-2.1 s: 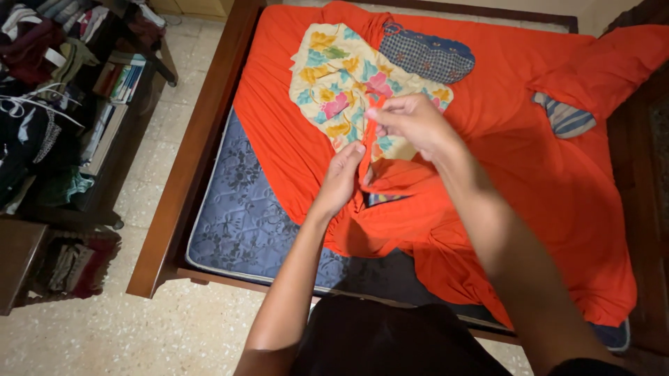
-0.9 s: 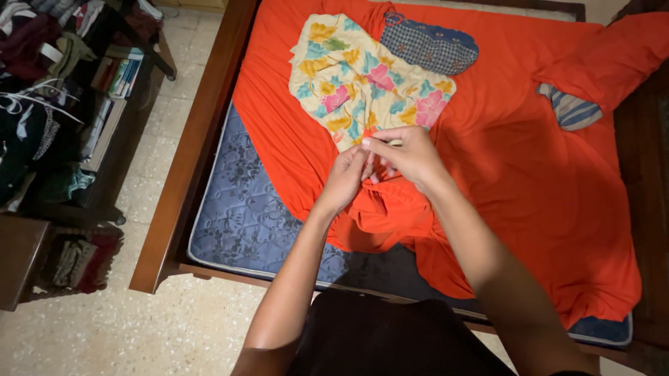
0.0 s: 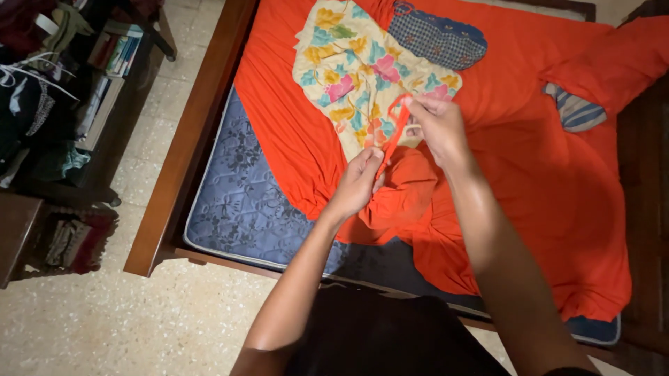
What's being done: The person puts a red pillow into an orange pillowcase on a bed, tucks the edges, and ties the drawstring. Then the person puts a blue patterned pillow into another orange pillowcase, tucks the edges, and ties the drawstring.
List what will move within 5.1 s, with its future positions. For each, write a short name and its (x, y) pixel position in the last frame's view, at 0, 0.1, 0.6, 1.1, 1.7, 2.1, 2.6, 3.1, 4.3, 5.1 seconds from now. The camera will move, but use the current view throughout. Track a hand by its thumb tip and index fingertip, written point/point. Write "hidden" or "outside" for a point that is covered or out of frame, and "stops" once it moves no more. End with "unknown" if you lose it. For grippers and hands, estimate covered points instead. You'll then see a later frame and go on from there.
bolster pillow in orange drawstring pillowcase: (397, 198) (397, 201) (395, 208) (399, 210) (400, 209) (400, 209) (404, 208) (399, 208) (409, 206) (407, 206)
left hand: (380, 156)/(385, 169) (377, 156)/(383, 168) (394, 168)/(398, 178) (397, 181)/(400, 184) (388, 177)/(392, 170) (394, 178)/(395, 177) (384, 171)/(393, 174) (369, 174)/(383, 171) (388, 175)/(391, 173) (392, 178)/(396, 171)
right hand: (407, 100)/(407, 99) (409, 117)/(402, 133) (384, 163)/(384, 160) (395, 166)/(395, 161) (396, 166)/(392, 162) (391, 170)/(387, 169) (399, 168)/(394, 168) (393, 183)/(397, 176) (395, 178)/(401, 174) (401, 168)/(406, 170)

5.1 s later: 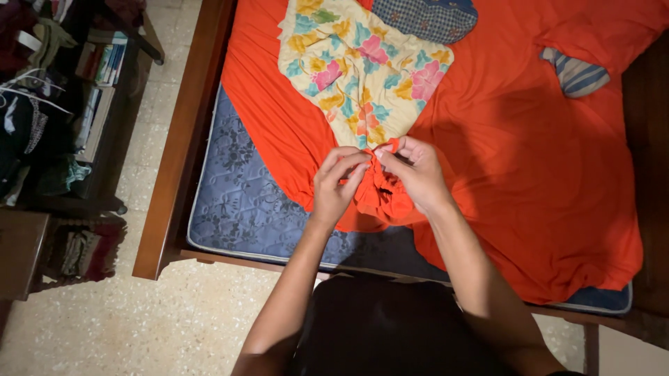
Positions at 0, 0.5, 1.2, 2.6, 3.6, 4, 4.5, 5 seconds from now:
bolster pillow in orange drawstring pillowcase: (387, 192) (389, 191) (387, 186) (393, 178) (391, 180) (389, 180) (390, 177) (389, 175)
left hand: (368, 165)/(371, 158) (345, 154)/(355, 158) (344, 159)/(350, 156) (317, 156)/(322, 166) (296, 166)/(310, 153) (295, 161)/(296, 158) (288, 158)/(288, 152) (294, 155)/(280, 132)
right hand: (379, 154)/(384, 154) (374, 156)/(381, 156) (390, 148)/(396, 150) (401, 152)/(406, 153) (402, 155)/(406, 156) (402, 155)/(406, 156) (407, 150)/(411, 153) (394, 148)/(399, 147)

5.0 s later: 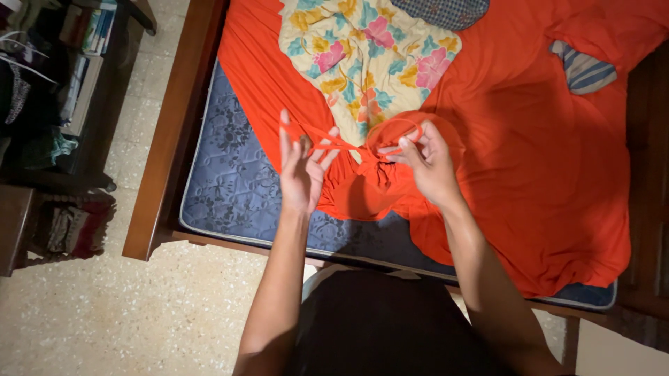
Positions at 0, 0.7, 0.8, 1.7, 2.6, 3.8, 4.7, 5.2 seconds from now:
left hand: (297, 142)/(283, 116) (307, 133)/(292, 107) (317, 133)/(307, 104) (375, 189)/(371, 193) (354, 163)/(355, 150) (357, 137)/(365, 129) (379, 160)/(382, 134) (370, 155)/(361, 137)
right hand: (402, 140)/(407, 139) (401, 136)/(387, 141) (412, 129)/(401, 147) (414, 128)/(414, 149) (366, 186)/(361, 182) (368, 156)/(365, 155) (381, 154)/(375, 149) (384, 146)/(384, 153)

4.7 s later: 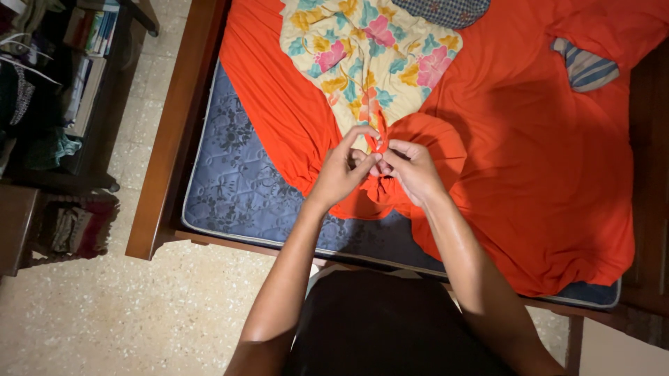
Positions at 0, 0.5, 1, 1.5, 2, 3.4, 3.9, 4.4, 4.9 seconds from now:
bolster pillow in orange drawstring pillowcase: (406, 165) (402, 165) (400, 167) (394, 170) (388, 164) (400, 140) (399, 145) (409, 130) (427, 104)
left hand: (379, 158)/(382, 132) (370, 153)/(361, 135) (352, 142)/(356, 134) (361, 148)/(366, 147) (308, 143)/(315, 151) (378, 135)/(380, 126) (399, 175)/(359, 106) (400, 143)/(380, 114) (423, 124)/(394, 88)
right hand: (381, 152)/(376, 147) (384, 144)/(384, 151) (376, 159)/(376, 151) (376, 153)/(384, 152) (422, 132)/(430, 137) (398, 163)/(451, 82) (430, 142)/(443, 100) (441, 131)/(482, 81) (434, 159)/(454, 136)

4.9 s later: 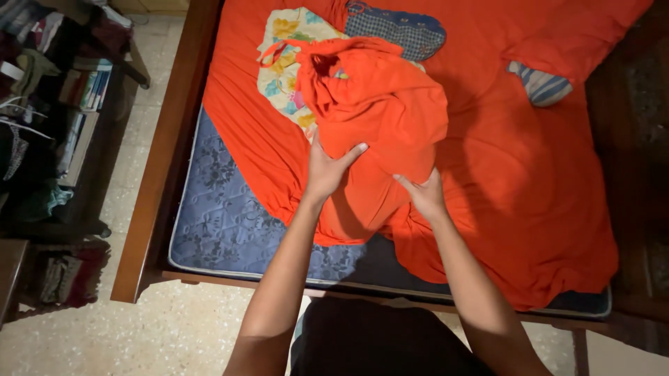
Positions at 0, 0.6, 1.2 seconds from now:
bolster pillow in orange drawstring pillowcase: (374, 127) (395, 117) (416, 167)
left hand: (367, 146)/(340, 116) (379, 177)/(361, 148) (376, 201)/(368, 171)
right hand: (392, 178)/(408, 154) (420, 156)/(440, 143) (409, 214)/(442, 203)

